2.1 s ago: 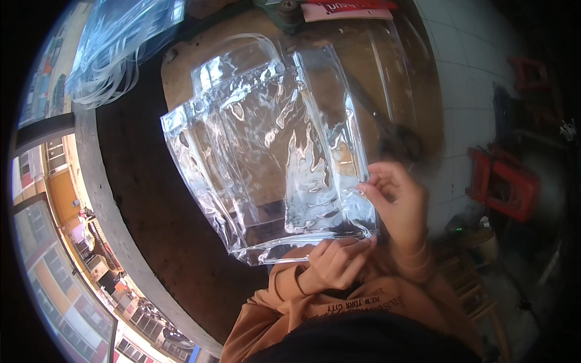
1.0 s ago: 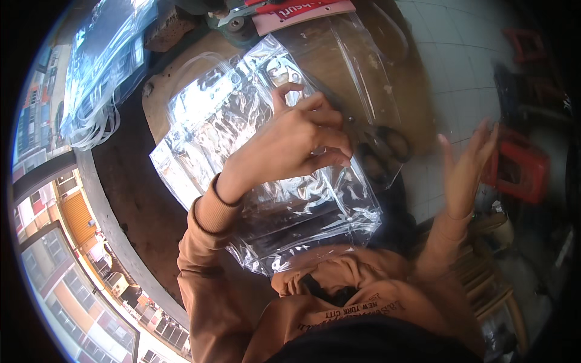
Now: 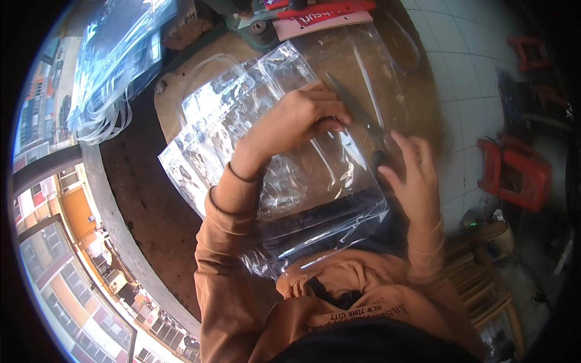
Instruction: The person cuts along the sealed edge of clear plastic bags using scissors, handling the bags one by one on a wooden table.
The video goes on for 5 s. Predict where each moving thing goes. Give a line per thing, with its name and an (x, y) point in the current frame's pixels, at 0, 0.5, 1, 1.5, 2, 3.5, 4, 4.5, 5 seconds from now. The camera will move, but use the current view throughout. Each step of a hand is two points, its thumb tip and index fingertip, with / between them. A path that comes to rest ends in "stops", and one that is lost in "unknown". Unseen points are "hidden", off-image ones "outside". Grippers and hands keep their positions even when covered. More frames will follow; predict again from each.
clear plastic bag with handles: (277, 168) (277, 177) (94, 227) (233, 179) (237, 172) (252, 181) (249, 183) (241, 184) (241, 187)
black-handled scissors: (370, 130) (374, 130) (372, 129) (374, 132) (386, 157) (353, 243) (349, 247) (351, 259) (348, 253)
left hand: (343, 130)/(348, 119) (295, 145)/(308, 139) unknown
right hand: (383, 169)/(395, 134) (378, 168)/(391, 132) (374, 168)/(387, 134) (384, 162)/(389, 134) (399, 189)/(405, 157) (365, 298)/(340, 243) (372, 300)/(334, 246) (363, 318)/(327, 256) (351, 315)/(335, 245)

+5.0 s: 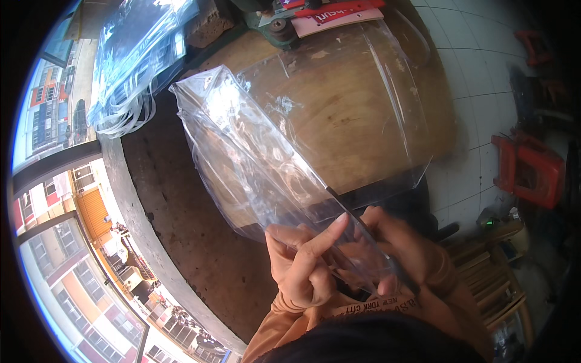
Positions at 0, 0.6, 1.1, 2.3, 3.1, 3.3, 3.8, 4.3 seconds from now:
clear plastic bag with handles: (265, 174) (269, 173) (271, 168) (272, 166) (274, 169) (279, 168) (309, 157) (283, 153)
black-handled scissors: (370, 238) (375, 231) (380, 228) (372, 218) (399, 145) (395, 128) (408, 135) (408, 135)
left hand: (314, 255)/(331, 216) (322, 256)/(340, 211) (330, 252)/(350, 209) (331, 251)/(350, 207) (319, 244)/(337, 208) (303, 250)/(344, 236) (353, 246)/(370, 224) (359, 167)/(368, 164)
right hand: (371, 304)/(356, 233) (375, 300)/(356, 231) (382, 297)/(357, 227) (379, 295)/(365, 221) (389, 205)/(409, 160) (401, 169)/(417, 134) (386, 186)/(380, 173) (373, 201)/(381, 188)

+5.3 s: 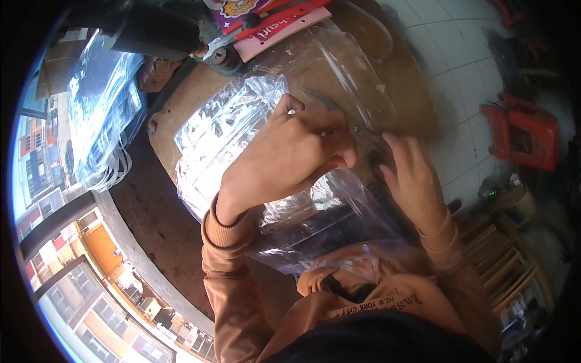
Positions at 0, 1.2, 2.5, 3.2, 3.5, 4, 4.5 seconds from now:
clear plastic bag with handles: (277, 186) (274, 186) (276, 181) (276, 180) (275, 179) (260, 186) (275, 216)
black-handled scissors: (361, 132) (373, 205) (372, 196) (366, 193) (369, 191) (355, 214) (363, 227)
left hand: (339, 169)/(342, 160) (332, 196)/(350, 178) (333, 198)/(353, 166) (335, 200)/(354, 165) (335, 192)/(350, 160) (310, 171)/(323, 137) (259, 176)/(253, 169)
right hand: (385, 170)/(387, 136) (383, 232)/(371, 208) (378, 230)/(368, 199) (378, 226)/(366, 198) (375, 230)/(369, 201) (361, 249)/(366, 217) (369, 237)/(370, 215)

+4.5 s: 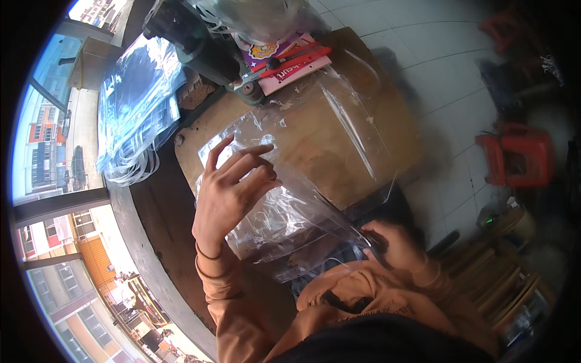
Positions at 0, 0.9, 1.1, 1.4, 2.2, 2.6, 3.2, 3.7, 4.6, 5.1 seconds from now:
clear plastic bag with handles: (281, 218) (240, 188) (257, 194) (259, 192) (259, 199) (257, 200) (262, 192) (265, 189) (274, 185) (279, 182)
black-handled scissors: (356, 231) (380, 177) (371, 183) (362, 176) (372, 154) stops
left hand: (271, 184)/(267, 177) (299, 224)/(301, 216) (335, 203)/(331, 199) (351, 201)/(340, 202) (241, 274)/(237, 267) (301, 288)/(286, 272) (317, 254)/(317, 250) (316, 244)/(313, 248) (337, 235)/(331, 239) (340, 230)/(330, 231)
right hand: (364, 251)/(364, 230) (370, 207)/(378, 183) (367, 210)/(375, 184) (372, 204)/(377, 177) (327, 237)/(324, 215) (333, 314)/(313, 246) (353, 243)/(329, 225) (365, 216)/(333, 228) (365, 240)/(370, 224) (376, 215)/(375, 217)

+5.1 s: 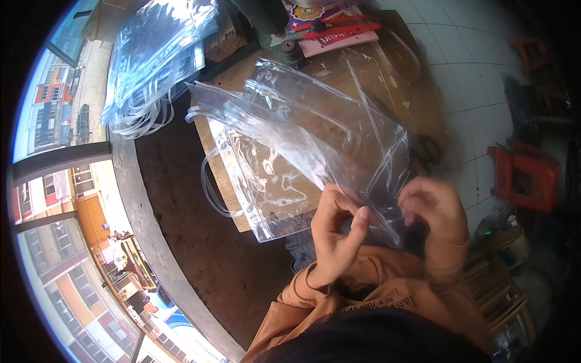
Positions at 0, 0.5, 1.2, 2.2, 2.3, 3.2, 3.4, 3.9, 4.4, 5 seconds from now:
clear plastic bag with handles: (307, 150) (307, 140) (302, 141) (300, 132) (300, 133) (300, 132) (300, 131) (301, 133) (299, 133) (308, 132)
black-handled scissors: (410, 141) (410, 141) (410, 141) (410, 141) (410, 141) (410, 141) (410, 141) (407, 136) (412, 146) (397, 232)
left hand: (365, 211)/(356, 211) (347, 191)/(341, 136) (400, 232)/(391, 194) (341, 224)/(366, 206) (342, 225)/(365, 207) (341, 233)/(366, 218) (344, 232)/(370, 218) (354, 223)/(368, 211) (349, 222)/(362, 206) (356, 225)/(373, 212)
right hand: (403, 201)/(400, 203) (404, 183)/(400, 187) (389, 178)/(382, 181) (375, 198)/(368, 203) (376, 198)/(368, 204) (376, 204)/(375, 213) (380, 201)/(378, 210) (412, 168)/(416, 138) (425, 175)/(427, 142) (390, 281)/(384, 248)

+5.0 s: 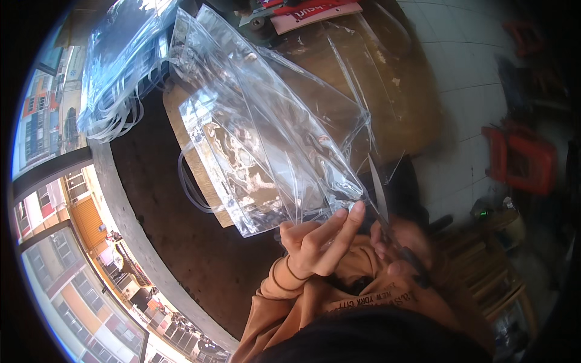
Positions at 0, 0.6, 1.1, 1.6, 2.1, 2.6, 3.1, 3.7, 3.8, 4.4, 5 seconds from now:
clear plastic bag with handles: (281, 118) (278, 117) (278, 117) (278, 117) (276, 118) (277, 116) (273, 121) (276, 134) (274, 141) (282, 146) (286, 145)
black-handled scissors: (387, 227) (378, 215) (376, 209) (374, 203) (369, 196) (371, 192) (405, 113) (388, 106) stops
left hand: (342, 218)/(359, 204) (354, 220)/(357, 203) (352, 216)/(355, 198) (353, 212)/(357, 196) (351, 209)/(355, 191) (350, 210)/(358, 190) (329, 217)/(354, 204) (326, 252)/(351, 248) (325, 258)/(349, 254) (333, 254)/(353, 244) (349, 251)/(367, 239)
right hand: (381, 279)/(374, 240) (379, 270)/(375, 233) (375, 269)/(368, 231) (379, 262)/(367, 224) (369, 264)/(366, 218) (370, 257)/(367, 213) (406, 141)/(420, 116) (373, 168)/(374, 169) (374, 152)/(377, 154) (404, 156)/(409, 134) (357, 177)/(351, 190)

